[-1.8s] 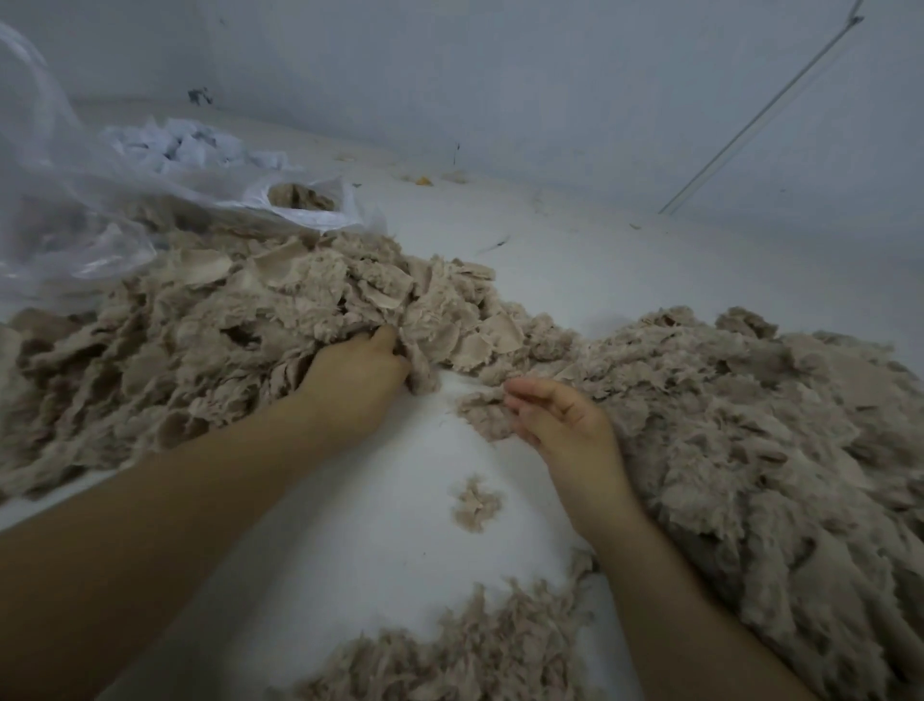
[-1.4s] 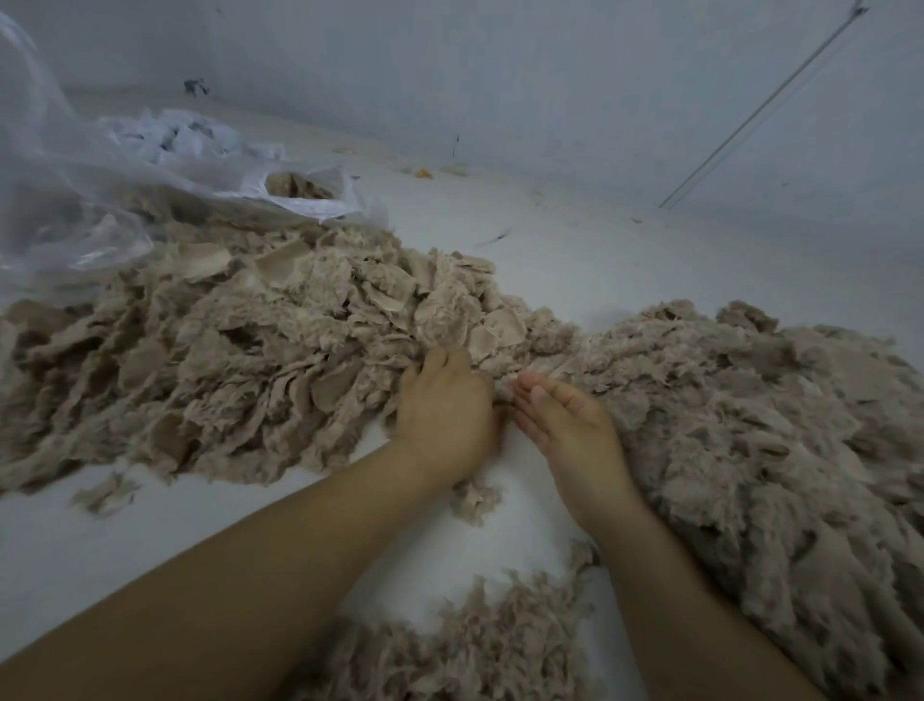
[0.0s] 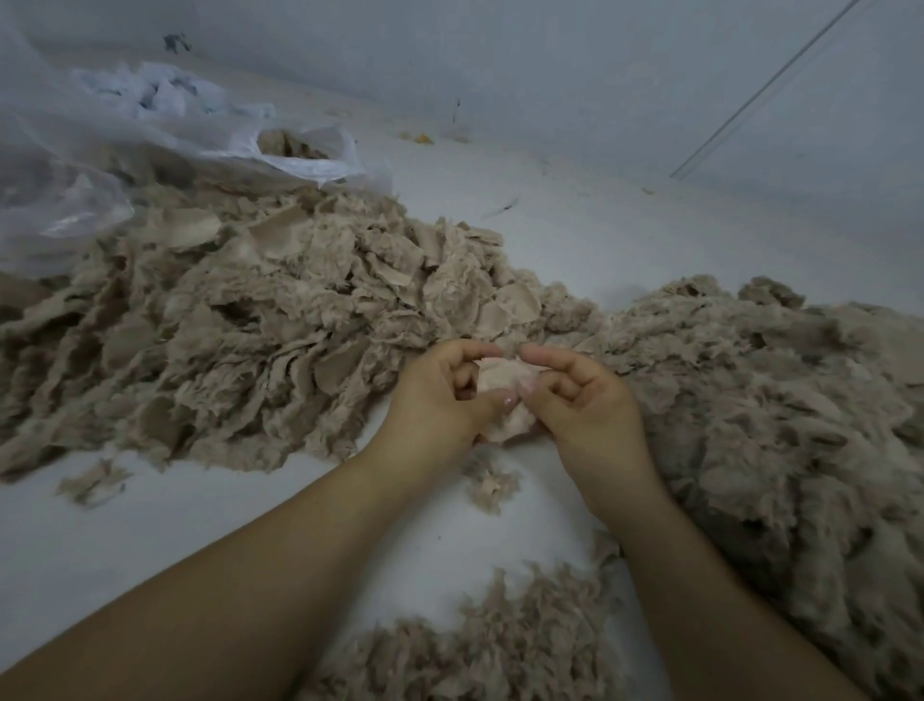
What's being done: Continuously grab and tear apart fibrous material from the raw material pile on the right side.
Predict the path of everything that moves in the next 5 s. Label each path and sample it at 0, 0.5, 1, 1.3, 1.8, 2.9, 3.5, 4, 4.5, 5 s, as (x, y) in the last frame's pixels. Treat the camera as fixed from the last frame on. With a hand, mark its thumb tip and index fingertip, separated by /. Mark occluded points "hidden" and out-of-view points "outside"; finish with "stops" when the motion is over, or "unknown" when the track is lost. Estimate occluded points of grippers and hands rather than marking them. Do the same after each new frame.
heap of flat beige fabric scraps: (245, 318) (245, 318) (249, 304) (235, 274) (221, 321) stops
small beige fabric scrap: (505, 397) (425, 395) hidden hidden hidden hidden hidden hidden hidden hidden
frayed beige fabric scrap: hidden hidden hidden hidden hidden hidden (527, 398) (528, 409) (547, 409) (527, 438)
small tuft of beige fibers: (492, 487) (492, 487) (492, 487) (492, 487) (492, 487) (492, 487) (492, 487) (492, 487) (519, 527) hidden
left hand: (508, 389)/(499, 359) (382, 356)/(386, 324) (473, 335)/(505, 319) (423, 334)/(432, 331) (565, 330)/(593, 311) (543, 376)/(536, 356) (507, 377)/(511, 402) (478, 359)/(474, 389) (538, 498)/(515, 519) (516, 393)/(504, 409)
right hand: (522, 377)/(523, 356) (573, 369)/(558, 356) (586, 346)/(566, 342) (581, 352)/(566, 341) (585, 359)/(564, 340) (594, 353)/(575, 334) (554, 364)/(546, 340) (551, 363)/(538, 394) (561, 358)/(541, 396) (534, 368)/(528, 395)

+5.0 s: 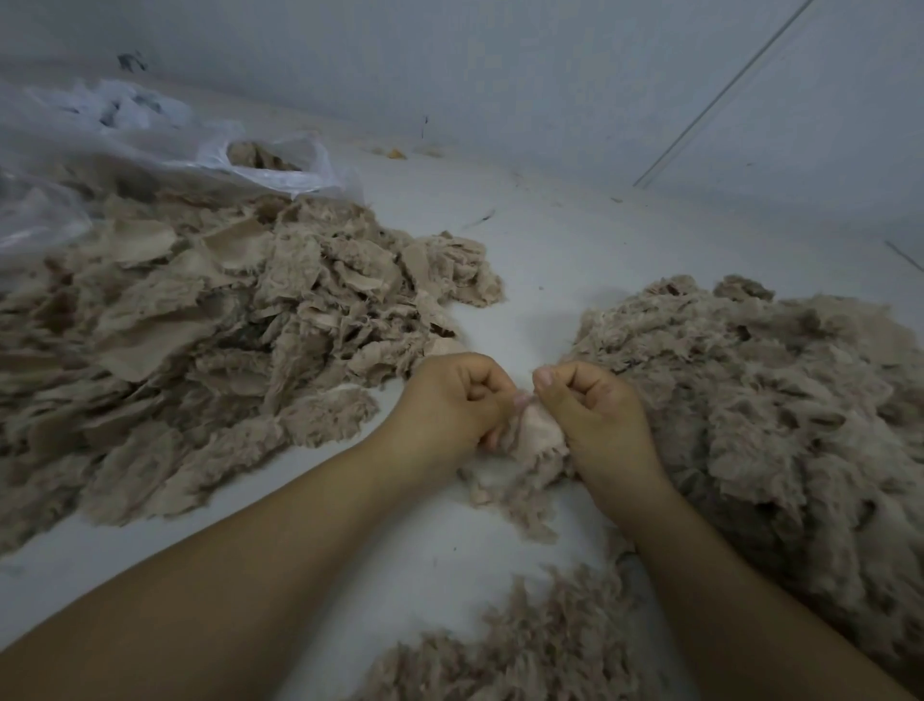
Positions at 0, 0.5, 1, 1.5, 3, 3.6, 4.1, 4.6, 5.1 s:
frayed beige fabric scrap: (534, 441) (528, 446) (524, 443) (490, 394) (399, 371) stops
frayed beige fabric scrap: hidden hidden hidden (566, 467) (542, 436) (524, 430) (492, 387) (524, 418) (552, 386)
left hand: (520, 396)/(509, 413) (536, 412)/(516, 433) (532, 405)/(514, 436) (478, 355)/(487, 388) (538, 414)/(546, 417) (531, 389)/(515, 400) (471, 353)/(472, 362) (476, 360)/(487, 381) (551, 394)/(521, 408)
right hand: (538, 370)/(532, 397) (544, 368)/(541, 386) (576, 360)/(552, 380) (555, 358)/(541, 398) (528, 387)/(516, 353) (523, 390)/(521, 382) (512, 402)/(498, 408) (531, 381)/(514, 400) (562, 358)/(539, 375)

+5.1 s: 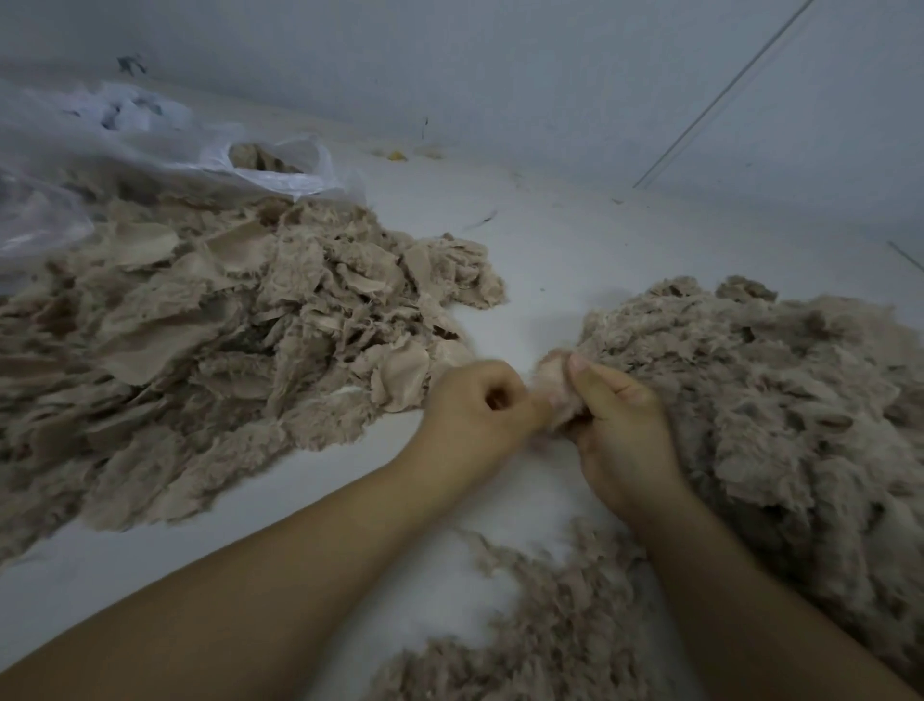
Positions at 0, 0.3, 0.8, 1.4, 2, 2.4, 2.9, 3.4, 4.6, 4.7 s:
frayed beige fabric scrap: (556, 389) (507, 365) hidden hidden hidden hidden hidden hidden hidden hidden
rectangular beige fabric scrap: hidden hidden (572, 383) (547, 423) (551, 448) (540, 439) (536, 428) (508, 430) (516, 404) (518, 399)
left hand: (555, 396)/(525, 411) (480, 347)/(489, 375) (565, 394)/(569, 354) (512, 420)/(507, 428) (535, 397)/(537, 410) (521, 384)/(524, 390) (504, 397)/(510, 407) (510, 378)/(513, 394) (528, 378)/(512, 396) (510, 381)/(503, 400)
right hand: (565, 360)/(542, 377) (543, 378)/(541, 377) (617, 361)/(603, 382) (615, 368)/(604, 355) (569, 368)/(547, 353) (560, 372)/(548, 358) (554, 397)/(546, 376) (536, 410)/(521, 396) (534, 376)/(523, 402) (548, 369)/(531, 405)

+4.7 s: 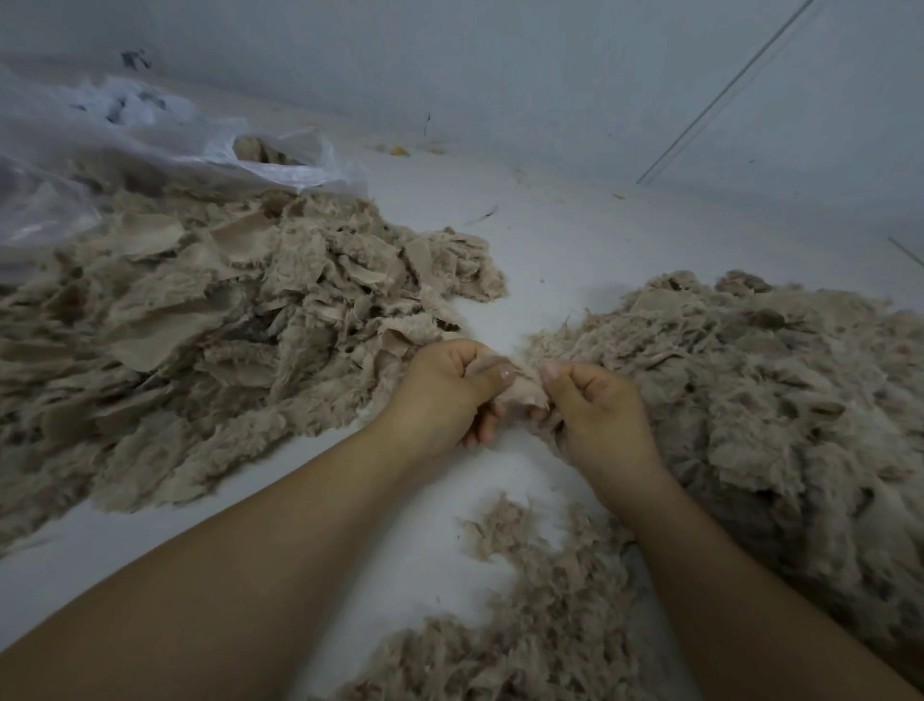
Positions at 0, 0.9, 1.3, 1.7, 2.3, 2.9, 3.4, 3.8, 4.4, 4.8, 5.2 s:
rectangular beige fabric scrap: (517, 389) (519, 376) (522, 369) (522, 364) (356, 303) stops
frayed beige fabric scrap: hidden hidden hidden hidden (551, 423) (532, 393) (524, 404) (521, 420) (492, 370) (512, 370) (500, 365)
left hand: (509, 371)/(503, 389) (496, 353)/(489, 384) (551, 396)/(519, 444) (530, 376)/(513, 421) (523, 521)/(508, 524) (507, 353)/(491, 383) (525, 375)/(500, 408) (532, 387)/(503, 412) (489, 337)/(486, 365) (520, 353)/(500, 389) (514, 358)/(514, 374)
right hand: (546, 359)/(529, 395) (544, 365)/(528, 391) (543, 361)/(527, 388) (550, 359)/(529, 381) (561, 408)/(540, 355) (554, 363)/(528, 370) (549, 364)/(531, 381) (537, 368)/(525, 382) (529, 417)/(504, 409) (529, 370)/(522, 385) (530, 377)/(518, 398)

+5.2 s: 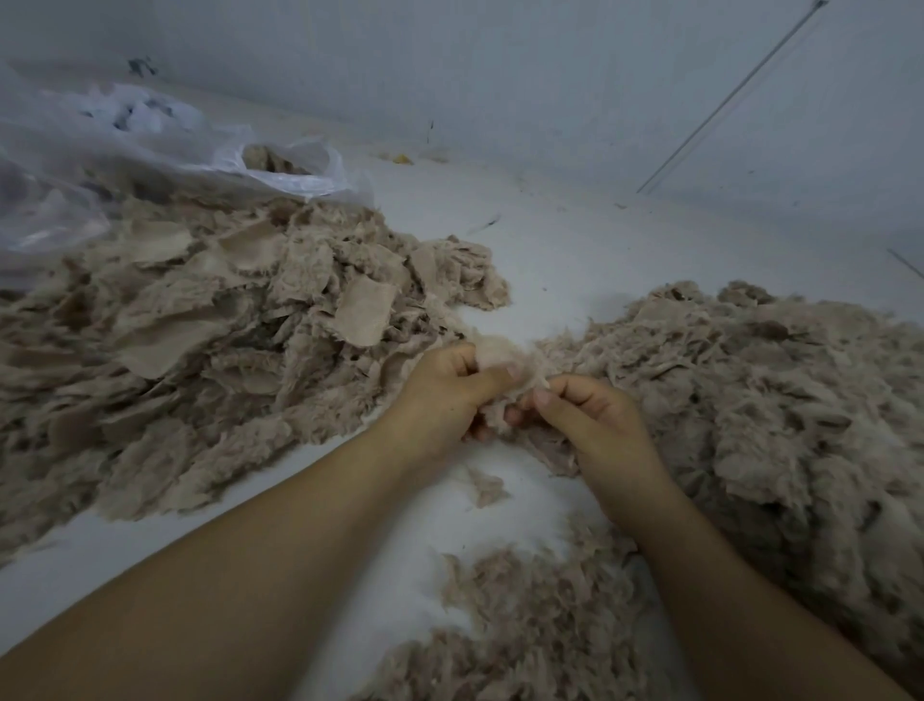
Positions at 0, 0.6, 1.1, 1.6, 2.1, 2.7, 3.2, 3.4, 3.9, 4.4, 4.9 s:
frayed beige fabric scrap: (505, 374) (509, 371) (505, 372) (514, 368) (460, 355) stops
frayed beige fabric scrap: hidden hidden hidden hidden (551, 455) (558, 428) (541, 433) (531, 413) (533, 390) (532, 384) (559, 388)
left hand: (519, 367)/(519, 383) (520, 371)/(526, 375) (507, 362)/(514, 373) (522, 363)/(524, 379) (423, 359)/(420, 336) (561, 444)/(541, 429) (526, 412)/(521, 419) (506, 382)/(508, 398) (472, 357)/(477, 380) (497, 357)/(484, 368) (556, 392)/(546, 394)
right hand: (535, 386)/(523, 408) (565, 365)/(559, 413) (538, 382)/(532, 410) (522, 398)/(526, 426) (541, 391)/(512, 421) (609, 353)/(555, 360) (537, 411)/(527, 384) (530, 425)/(512, 400) (581, 399)/(585, 388) (587, 425)/(573, 401) (565, 370)/(548, 403)

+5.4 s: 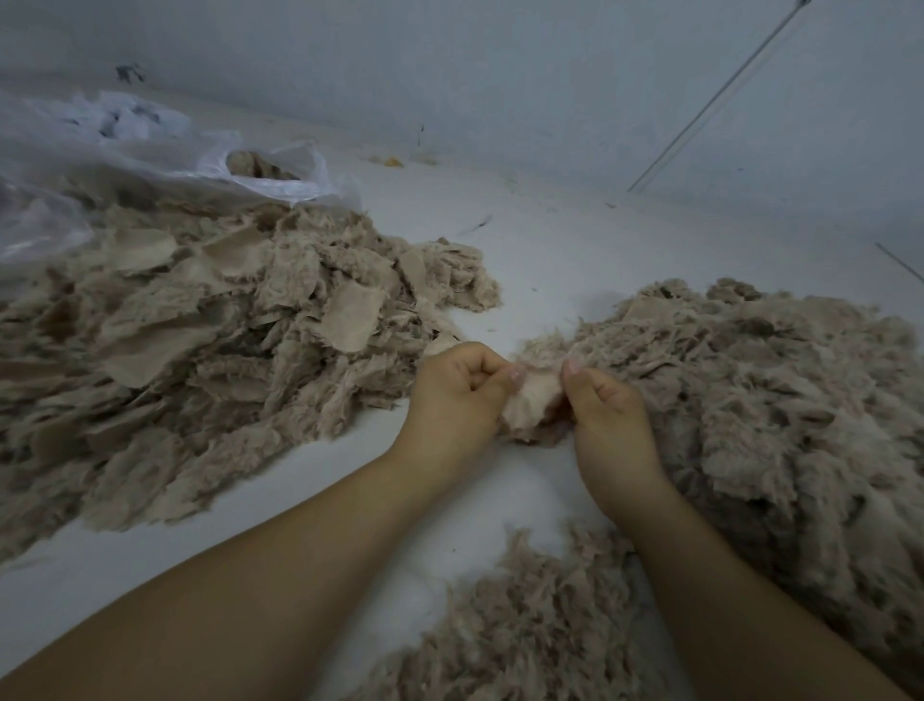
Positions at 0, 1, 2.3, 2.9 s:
frayed beige fabric scrap: (533, 399) hidden (416, 330) (416, 330)
thin beige fabric scrap: hidden (520, 433) (494, 441) (493, 421)
left hand: (512, 366)/(509, 389) (502, 340)/(499, 401) (462, 400)/(490, 379) (448, 380)/(463, 373)
right hand: (569, 358)/(542, 392) (540, 381)/(526, 401) (483, 461)/(487, 439) (518, 428)/(519, 433)

